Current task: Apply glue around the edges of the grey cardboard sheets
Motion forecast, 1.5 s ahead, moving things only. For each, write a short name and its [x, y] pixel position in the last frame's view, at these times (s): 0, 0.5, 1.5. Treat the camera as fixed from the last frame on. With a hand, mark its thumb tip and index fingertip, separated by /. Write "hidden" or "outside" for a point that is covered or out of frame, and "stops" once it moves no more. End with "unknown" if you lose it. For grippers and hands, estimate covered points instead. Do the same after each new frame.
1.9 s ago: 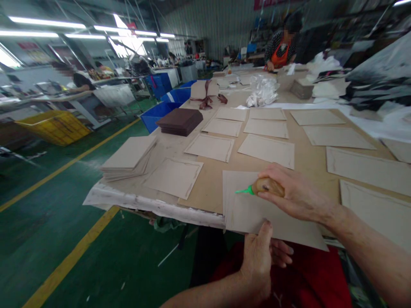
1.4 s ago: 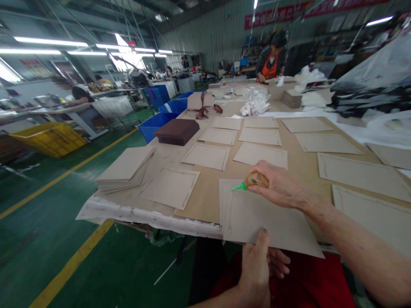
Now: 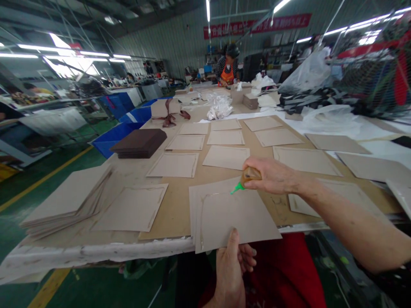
glue bottle with green nozzle: [249, 177] [291, 188] [324, 223]
right hand: [248, 184]/[248, 174] [279, 194]/[278, 183] [319, 235]/[309, 216]

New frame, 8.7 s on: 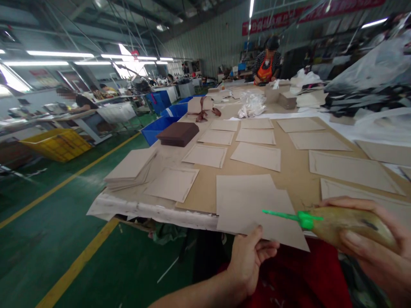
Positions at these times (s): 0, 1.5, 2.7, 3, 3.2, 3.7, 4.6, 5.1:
glue bottle with green nozzle: hidden [253, 187] [257, 169] [262, 168] [286, 169] [304, 172] [323, 184] [348, 214]
left hand: [264, 225]/[266, 232] [259, 218]/[266, 229] [262, 216]/[268, 228] [261, 217]/[267, 227] [262, 218]/[267, 228] [264, 218]/[267, 228] stops

